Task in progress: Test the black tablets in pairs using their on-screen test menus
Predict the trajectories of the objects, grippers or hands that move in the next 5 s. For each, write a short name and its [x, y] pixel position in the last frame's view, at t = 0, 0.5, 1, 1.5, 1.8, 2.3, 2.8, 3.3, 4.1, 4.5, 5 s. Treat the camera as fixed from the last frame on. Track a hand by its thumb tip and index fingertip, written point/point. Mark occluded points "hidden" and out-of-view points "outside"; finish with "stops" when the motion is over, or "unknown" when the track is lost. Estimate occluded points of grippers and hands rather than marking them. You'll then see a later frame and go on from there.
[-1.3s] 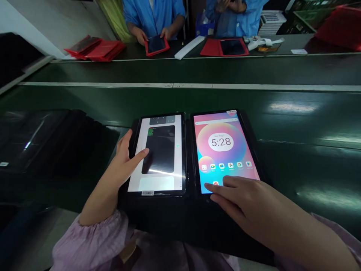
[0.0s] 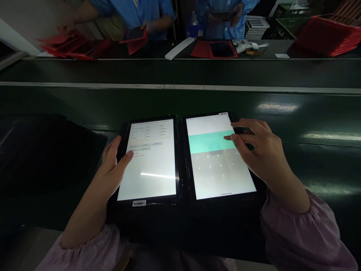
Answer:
left hand: [131, 148]/[118, 137] [128, 147]/[116, 138] [127, 148]/[117, 137] [126, 148]/[116, 138] [127, 148]/[117, 138] [127, 149]/[117, 138] [125, 148]/[116, 138] [122, 146]/[120, 138] [118, 146]/[122, 138] stops
right hand: [233, 133]/[223, 141] [232, 136]/[226, 146] [234, 136]/[230, 146] [208, 159]/[200, 161] [234, 139]/[223, 145] [229, 140]/[224, 150] [238, 133]/[226, 137] [215, 134]/[209, 144] [215, 129]/[203, 130] [209, 148]/[195, 152] [217, 139]/[208, 150]

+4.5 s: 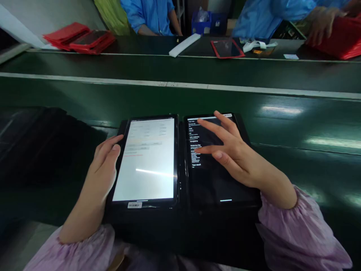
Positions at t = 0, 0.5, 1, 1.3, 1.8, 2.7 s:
right hand: [210, 153]/[195, 155] [219, 144]/[209, 154] [220, 128]/[210, 128] [226, 125]/[214, 128] [218, 135]/[207, 143] [167, 198]/[171, 156]

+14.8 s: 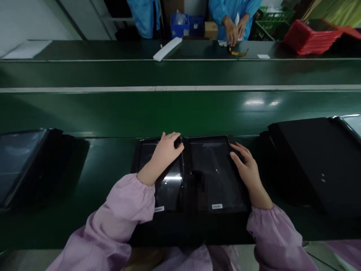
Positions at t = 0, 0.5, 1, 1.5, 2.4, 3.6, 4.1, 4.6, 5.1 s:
black tray holding two tablets: [190, 179] [184, 171] stops
left hand: [179, 144]/[182, 138] [135, 201]/[123, 173] [148, 211]/[127, 173] [135, 176]/[119, 162] [143, 204]/[122, 173] [151, 201]/[130, 170] [138, 196]/[126, 168] stops
right hand: [229, 152]/[228, 146] [239, 186]/[235, 175] [233, 206]/[220, 203] [233, 206]/[219, 203] [229, 202]/[218, 204] [208, 201]/[197, 197] [208, 200]/[199, 198] [207, 200]/[198, 201] [210, 198]/[202, 198]

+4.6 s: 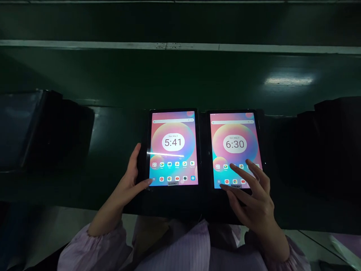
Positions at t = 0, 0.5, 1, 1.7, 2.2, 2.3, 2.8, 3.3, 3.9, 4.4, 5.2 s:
left hand: [155, 174]/[139, 142] [153, 172]/[138, 143] [147, 158]/[137, 136] [142, 126]/[141, 121] [141, 127]/[142, 122] [141, 126]/[142, 122] [140, 126]/[142, 123] [141, 128]/[143, 125] [143, 126]/[148, 125] [151, 129]/[156, 123] [163, 145]/[157, 121]
right hand: [229, 185]/[218, 185] [232, 183]/[223, 182] [229, 181]/[222, 182] [254, 144]/[243, 142] [260, 144]/[247, 143] [258, 147]/[245, 147] [230, 158]/[221, 160] [260, 145]/[249, 142] [255, 144]/[243, 141] [196, 142]/[189, 138] [175, 155]/[169, 154]

